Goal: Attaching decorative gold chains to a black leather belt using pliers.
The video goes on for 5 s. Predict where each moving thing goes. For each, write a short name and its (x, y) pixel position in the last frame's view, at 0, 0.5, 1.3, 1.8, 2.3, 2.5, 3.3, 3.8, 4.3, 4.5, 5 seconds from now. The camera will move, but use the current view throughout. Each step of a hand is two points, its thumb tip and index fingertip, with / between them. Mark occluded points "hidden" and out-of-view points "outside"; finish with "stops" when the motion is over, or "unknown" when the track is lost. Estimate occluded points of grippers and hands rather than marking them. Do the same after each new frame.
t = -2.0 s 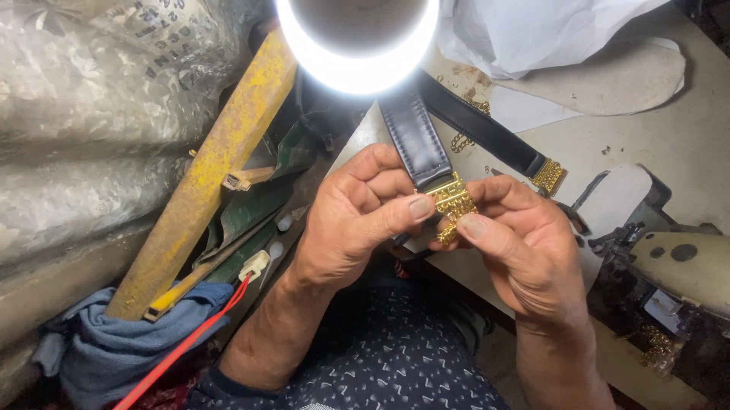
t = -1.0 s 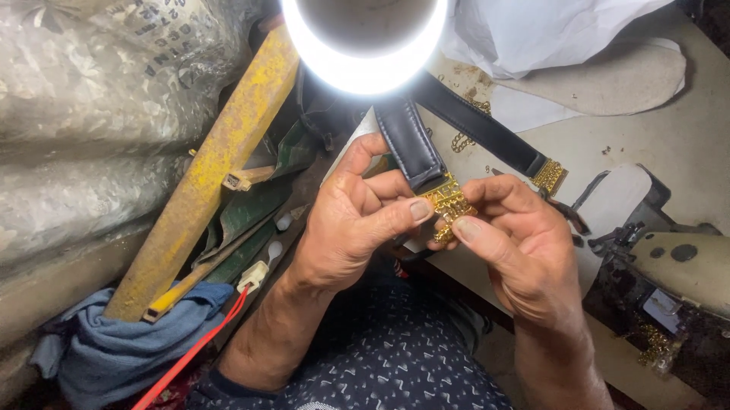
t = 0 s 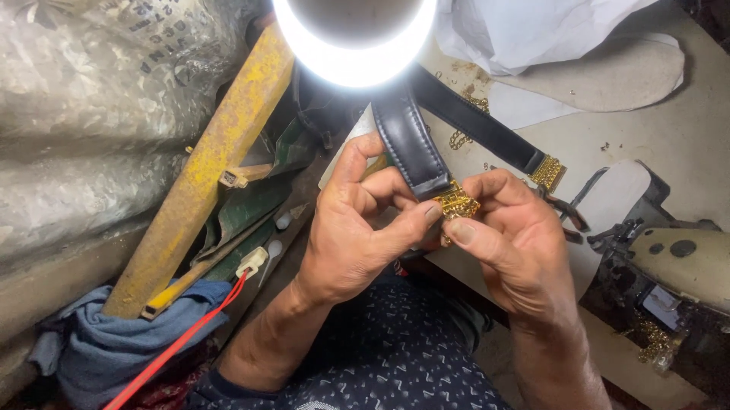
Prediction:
black leather belt with gold ends: (406, 134) (405, 136) (405, 127) (405, 135) (409, 164) (425, 183) (490, 178) (537, 199) (488, 174) (459, 162) (413, 117)
decorative gold chain piece: (459, 207) (464, 205) (466, 193) (486, 189) (491, 232) (505, 240) (554, 215) (573, 226) (539, 230) (526, 227) (485, 183)
small gold jump ring: hidden hidden hidden hidden hidden hidden hidden hidden hidden (492, 230) (438, 182)
left hand: (437, 209)/(413, 144) (426, 208)/(404, 153) (429, 194)/(410, 158) (454, 206)/(445, 153) (446, 240)/(435, 199) (425, 247)/(424, 196) (484, 216)/(488, 216) (489, 242)/(487, 235) (493, 232)/(493, 216) (486, 231)/(485, 213) (428, 186)/(432, 158)
right hand: (454, 225)/(462, 197) (457, 217)/(466, 193) (472, 197)/(470, 181) (498, 192)/(490, 174) (504, 235)/(494, 213) (519, 245)/(507, 221) (565, 219)/(559, 200) (590, 227)/(574, 209) (553, 225)/(539, 206) (543, 222)/(530, 201) (506, 185)/(496, 163)

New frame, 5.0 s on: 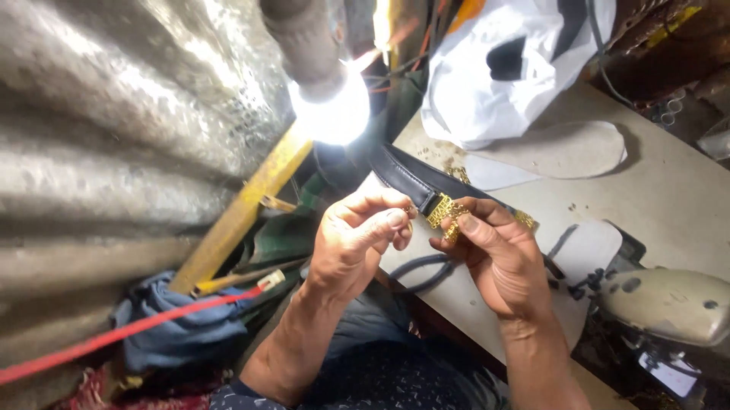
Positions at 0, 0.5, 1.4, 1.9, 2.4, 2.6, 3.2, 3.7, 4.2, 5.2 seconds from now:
black leather belt with gold ends: (397, 173) (396, 158) (419, 164) (419, 165) (412, 166) (396, 171) (374, 171) (363, 173) (391, 158) (393, 160)
decorative gold chain piece: (452, 219) (448, 186) (479, 200) (479, 200) (469, 203) (447, 206) (408, 198) (401, 212) (399, 216) (387, 229)
small gold jump ring: (408, 212) (395, 201) hidden hidden (431, 229) (399, 224) (380, 203) (380, 207) (382, 214) hidden
left hand: (400, 214)/(405, 197) (388, 208)/(393, 200) (414, 232)/(421, 229) (435, 226)/(439, 228) (423, 229)/(427, 227) (393, 226)/(395, 223) (375, 211)/(373, 200) (375, 216)/(374, 200) (376, 222)/(375, 209) (365, 224)/(364, 216)
right hand: (467, 220)/(459, 204) (458, 186)/(449, 173) (490, 202)/(480, 188) (489, 203)/(481, 188) (477, 207)/(470, 191) (453, 208)/(447, 194) (417, 200)/(409, 186) (411, 213)/(407, 199) (407, 218)/(404, 207) (392, 233)/(389, 220)

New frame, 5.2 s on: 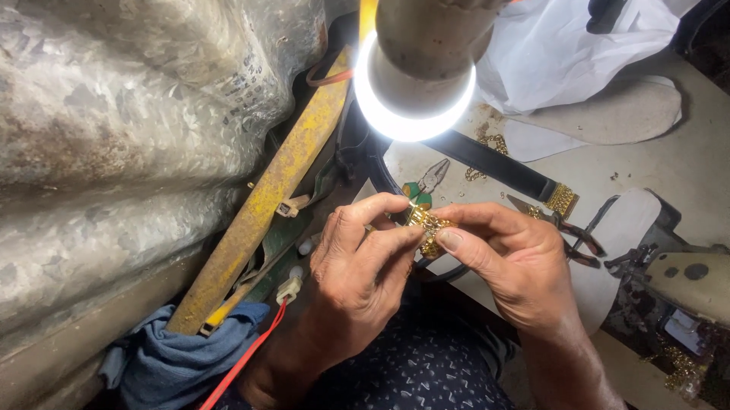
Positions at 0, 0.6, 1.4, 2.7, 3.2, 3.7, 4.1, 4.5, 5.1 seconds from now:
decorative gold chain piece: (433, 231) (432, 237) (433, 248) (453, 256) (453, 249) (454, 245) (456, 247) stops
left hand: (419, 235)/(419, 227) (417, 235)/(412, 236) (422, 243)/(419, 204) (441, 260)/(437, 250) (439, 256)/(435, 248) (436, 254)/(432, 247) (438, 254)/(435, 250) (442, 253)/(436, 250) (447, 257)/(434, 251)
right hand: (441, 238)/(435, 220) (440, 243)/(435, 225) (441, 252)/(435, 239) (459, 248)/(454, 241) (461, 239)/(451, 231) (463, 248)/(453, 223) (465, 261)/(460, 230) (470, 268)/(461, 240) (466, 260)/(466, 231)

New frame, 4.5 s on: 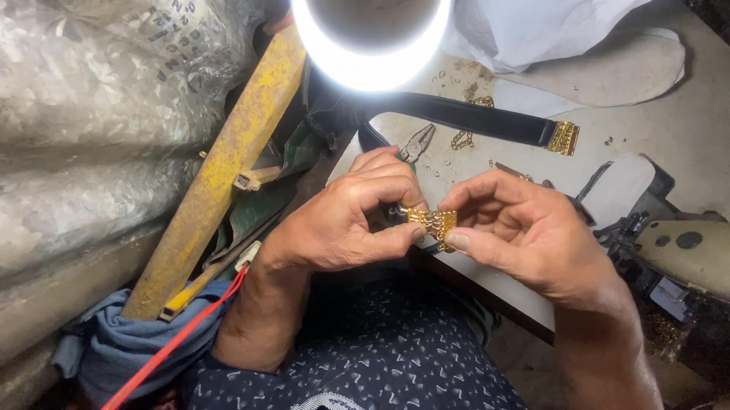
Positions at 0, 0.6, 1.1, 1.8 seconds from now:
decorative gold chain piece: (443, 224) (443, 220) (445, 208) (454, 214)
right hand: (453, 242)/(444, 212) (449, 234)/(450, 202) (450, 224)/(463, 186) (457, 223)/(460, 187)

